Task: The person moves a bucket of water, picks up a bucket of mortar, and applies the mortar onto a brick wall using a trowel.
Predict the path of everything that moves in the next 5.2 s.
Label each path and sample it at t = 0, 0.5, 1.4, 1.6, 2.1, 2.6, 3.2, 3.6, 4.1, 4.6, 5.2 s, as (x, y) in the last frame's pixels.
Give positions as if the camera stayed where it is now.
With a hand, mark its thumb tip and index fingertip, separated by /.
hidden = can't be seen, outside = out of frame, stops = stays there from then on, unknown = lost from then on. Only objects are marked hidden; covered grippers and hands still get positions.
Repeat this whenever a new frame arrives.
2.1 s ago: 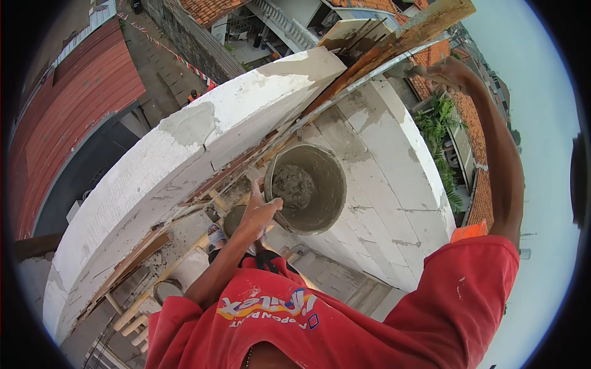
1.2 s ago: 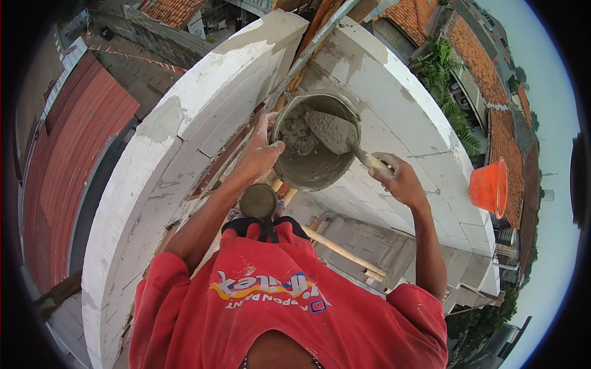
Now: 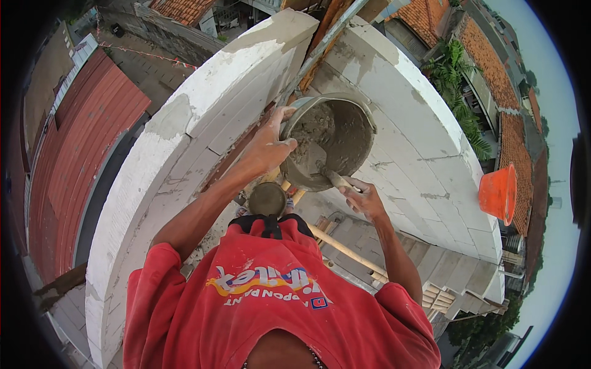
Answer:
grey mortar bucket: (327, 142) (330, 124) (329, 143) (329, 137) (333, 130) (329, 137) (334, 127) (330, 133) (314, 130) (308, 153) (298, 161)
wooden-handled trowel: (325, 172) (379, 141) (426, 32) (428, 87) (333, 149) (322, 149) (365, 144) (321, 163) (383, 132) (384, 7) (372, 39)
left hand: (294, 141)/(295, 110) (299, 130)/(285, 113) (302, 153)/(287, 136) (298, 147)/(287, 122) (294, 124)/(298, 90) (295, 129)/(301, 99) (310, 110)/(318, 78) (305, 116)/(323, 86) (284, 127)/(275, 115) (276, 164)/(268, 143) (272, 171)/(260, 150)
right hand: (342, 187)/(340, 177) (406, 160)/(401, 152) (445, 35)/(443, 41) (457, 102)/(449, 102) (349, 184)/(343, 165) (336, 185)/(330, 162) (381, 162)/(383, 146) (340, 183)/(339, 172) (417, 152)/(407, 143) (399, 7)/(398, 14) (386, 40)/(384, 45)

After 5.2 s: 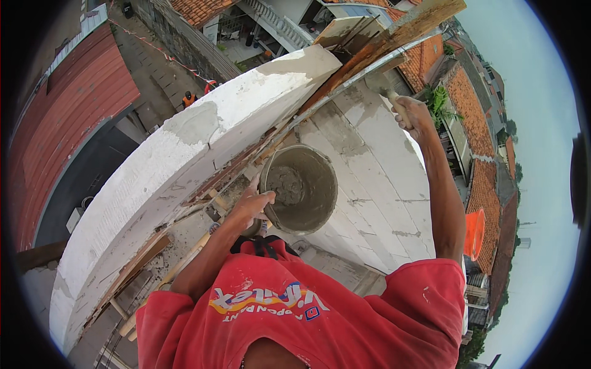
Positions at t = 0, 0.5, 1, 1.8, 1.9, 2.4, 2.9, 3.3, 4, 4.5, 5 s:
grey mortar bucket: (298, 189) (296, 191) (338, 163) (279, 49) (285, 51) (296, 58) (293, 59) (287, 58) (287, 59) (297, 62) (303, 73)
wooden-handled trowel: (386, 92) (416, 112) (373, 193) (309, 96) (320, 70) (348, 82) (348, 28) (349, 52) (296, 90) (341, 67) (352, 76)
left hand: (274, 194)/(262, 172) (272, 203)/(271, 202) (296, 147)/(294, 116) outside outside outside outside outside outside outside (336, 7)/(328, 4)
right hand: (398, 96)/(394, 99) (430, 130)/(425, 125) (397, 237)/(388, 216) (341, 144)/(331, 114) (355, 126)/(344, 96) (365, 114)/(371, 111) (375, 72)/(381, 64) (377, 106)/(376, 73) (322, 143)/(324, 111) (355, 121)/(355, 91) (372, 96)/(375, 78)

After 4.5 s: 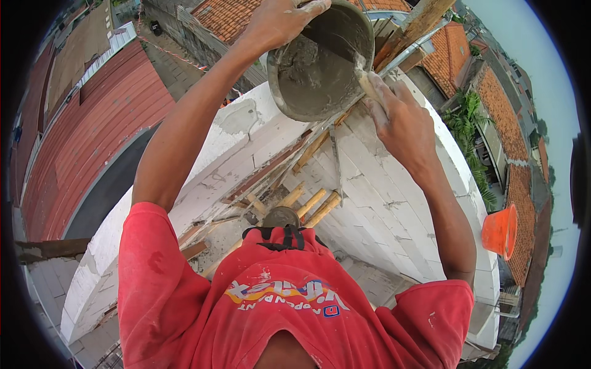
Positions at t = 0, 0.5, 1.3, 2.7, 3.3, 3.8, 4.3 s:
grey mortar bucket: (319, 60) (325, 68) (322, 60) (325, 172) (342, 154) (361, 148) (371, 161)
wooden-handled trowel: (357, 62) (370, 71) (343, 106) (426, 53) (460, 145) (384, 156) (364, 192)
left hand: (326, 3)/(321, 4) (341, 10)/(337, 9) (341, 1)/(335, 2) (310, 159)/(300, 154) (334, 124)/(321, 120) (378, 107)/(364, 99) (393, 123)/(383, 110)
right hand: (375, 108)/(373, 81) (389, 86)/(391, 71) (362, 103)/(350, 109) (436, 40)/(439, 50) (489, 159)/(479, 163) (389, 199)/(392, 176) (374, 220)/(378, 200)

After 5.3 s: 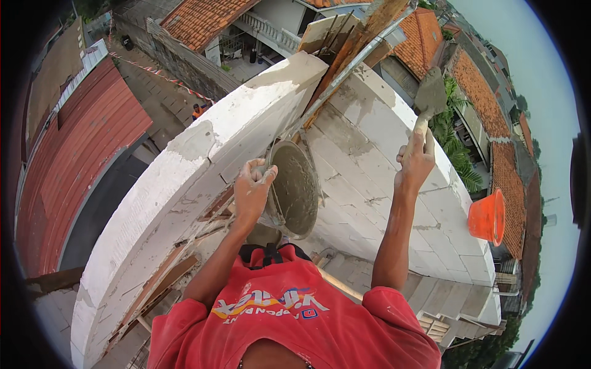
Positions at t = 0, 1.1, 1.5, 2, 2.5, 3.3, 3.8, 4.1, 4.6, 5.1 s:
grey mortar bucket: (292, 189) (264, 220) (271, 215) (295, 244) (300, 241) (284, 328) (281, 307) hidden hidden hidden
wooden-handled trowel: (426, 113) (389, 90) (345, 220) (306, 212) (321, 227) (288, 348) (290, 324) (303, 269) (257, 233) (275, 229)
left hand: (273, 165)/(261, 161) (253, 201)/(244, 195) (263, 202)/(259, 200) (276, 232)/(276, 232) (259, 221)/(253, 210) (200, 146)/(198, 105) (202, 146)/(193, 107) (202, 150)/(186, 114) (181, 146)/(152, 118) unknown
right hand: (419, 128)/(421, 123) (402, 108)/(397, 108) (320, 232)/(322, 230) (286, 228)/(292, 232) (300, 236)/(299, 239) (285, 336)/(280, 337) (281, 313)/(277, 315) (290, 276)/(292, 283) (257, 248)/(265, 244) (262, 236)/(265, 235)

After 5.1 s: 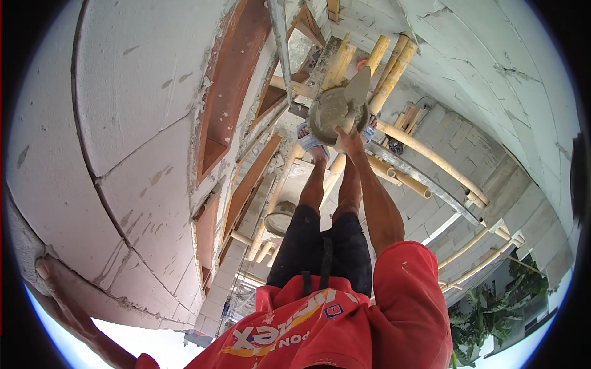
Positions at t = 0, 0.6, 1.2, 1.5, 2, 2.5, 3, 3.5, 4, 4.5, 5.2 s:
grey mortar bucket: (336, 116) outside hidden hidden hidden hidden hidden hidden hidden hidden hidden
right hand: (334, 124)/(341, 117) outside unknown

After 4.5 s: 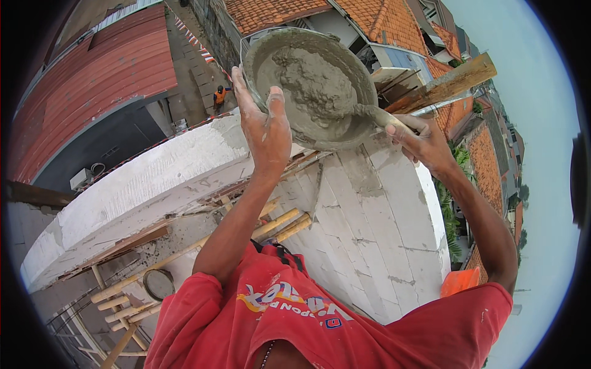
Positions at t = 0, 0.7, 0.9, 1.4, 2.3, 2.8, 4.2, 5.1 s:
wooden-handled trowel: (356, 110) (381, 95) (383, 98) (447, 178) (439, 121) (458, 194) (359, 100) (463, 190)
left hand: (276, 86)/(233, 69) (270, 83)/(231, 67) (272, 84)/(233, 67) (271, 84)/(234, 69) (267, 88)/(237, 67) (269, 91)/(245, 74) (275, 87)/(244, 69) (272, 88)/(246, 73)
right hand: (388, 126)/(385, 125) (415, 114)/(410, 124) (416, 117)/(409, 118) (471, 197)/(462, 193) (453, 120)/(462, 127) (477, 205)/(472, 208) (399, 119)/(391, 112) (480, 203)/(477, 201)

